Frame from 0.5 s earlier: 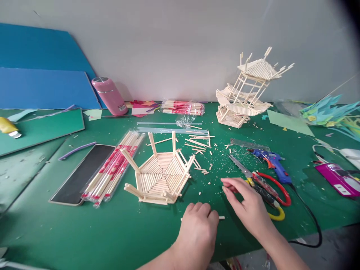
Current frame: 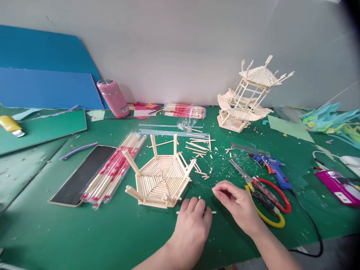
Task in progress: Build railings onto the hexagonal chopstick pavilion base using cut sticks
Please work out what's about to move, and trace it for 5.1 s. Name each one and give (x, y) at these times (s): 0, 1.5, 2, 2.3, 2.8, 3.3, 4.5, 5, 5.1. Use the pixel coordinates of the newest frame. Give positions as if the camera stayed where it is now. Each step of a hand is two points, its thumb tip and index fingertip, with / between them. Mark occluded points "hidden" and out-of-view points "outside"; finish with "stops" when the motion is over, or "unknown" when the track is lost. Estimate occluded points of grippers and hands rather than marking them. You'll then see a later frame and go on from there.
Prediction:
hexagonal chopstick pavilion base: (163, 178) (163, 178) (163, 178) (163, 178) (163, 178) (164, 180) (169, 164) stops
long cut chopstick: (196, 213) (197, 214) (197, 214) (197, 214) (197, 214) (205, 194) (211, 197) stops
left hand: (206, 215)/(208, 217) (218, 229)/(217, 243) (164, 251)/(161, 269) (134, 240)/(135, 256) (133, 221)/(140, 223) (142, 212)/(150, 213) (157, 180)/(160, 186) (161, 177)/(163, 181) (161, 177)/(162, 182)

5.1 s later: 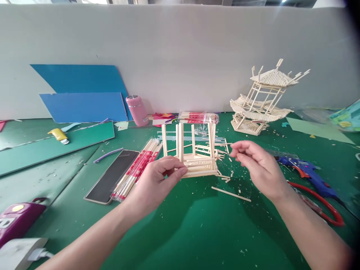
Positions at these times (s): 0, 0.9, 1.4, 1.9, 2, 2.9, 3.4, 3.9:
hexagonal chopstick pavilion base: (192, 163) (185, 172) stops
left hand: (186, 170)/(187, 176) (175, 196)/(179, 195) (177, 199)/(179, 197) unknown
right hand: (239, 154)/(231, 149) (239, 193)/(235, 199) (253, 178)/(248, 178) (241, 180)/(237, 183) (242, 184)/(242, 189) (239, 176)/(233, 178) (235, 173)/(230, 174) (232, 176)/(228, 178)

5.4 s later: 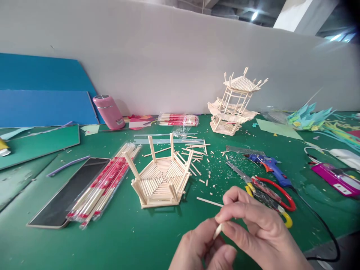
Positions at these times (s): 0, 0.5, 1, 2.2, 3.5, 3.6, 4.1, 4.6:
hexagonal chopstick pavilion base: (162, 179) (162, 179) (162, 179) (164, 176) (168, 163) (169, 165) (168, 162) (161, 161)
short cut stick: (218, 231) (207, 218) (200, 209) (189, 177) (172, 156) (172, 157) (170, 152) (215, 134)

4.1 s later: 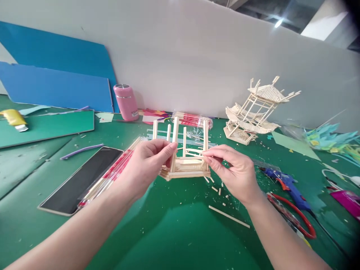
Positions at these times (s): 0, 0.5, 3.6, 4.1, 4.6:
hexagonal chopstick pavilion base: (185, 163) (175, 162) (174, 184) stops
short cut stick: (197, 155) (247, 144) hidden hidden hidden
left hand: (179, 144)/(178, 158) (167, 146)/(165, 156) unknown
right hand: (208, 160)/(202, 157) (257, 140)/(252, 139) (233, 138)/(239, 149) (184, 150)/(184, 147) (202, 143)/(199, 141)

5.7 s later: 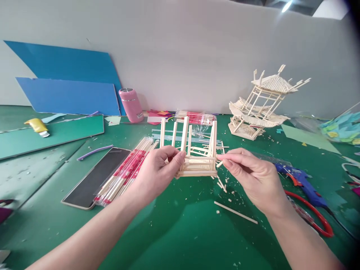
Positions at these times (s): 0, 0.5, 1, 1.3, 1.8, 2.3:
hexagonal chopstick pavilion base: (195, 162) (196, 159) (196, 159) (194, 158) (187, 157) (180, 161)
short cut stick: (220, 164) (202, 152) (202, 151) (201, 151) (228, 168) (222, 179)
left hand: (186, 153)/(180, 170) (185, 143)/(178, 162) (184, 142)/(181, 160) (184, 142)/(179, 160) (178, 142)/(174, 157) (171, 152)/(168, 166)
right hand: (225, 164)/(218, 156) (215, 159)/(207, 150) (214, 159)/(209, 152) (210, 159)/(207, 156) (230, 164)/(227, 168) (223, 181)/(223, 185)

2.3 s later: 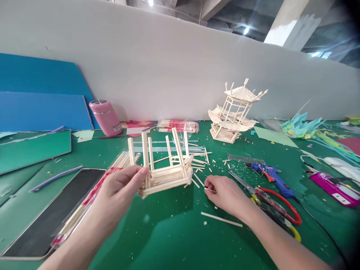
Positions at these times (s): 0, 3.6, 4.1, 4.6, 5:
hexagonal chopstick pavilion base: (164, 175) (159, 201) stops
short cut stick: (207, 188) hidden hidden (213, 233) (214, 232)
short cut stick: hidden (197, 168) (196, 166) (227, 218) (219, 239)
right hand: (208, 191)/(208, 195) (200, 161)/(198, 157) (194, 170)/(192, 165) (222, 204)/(226, 213) (217, 226)/(220, 237)

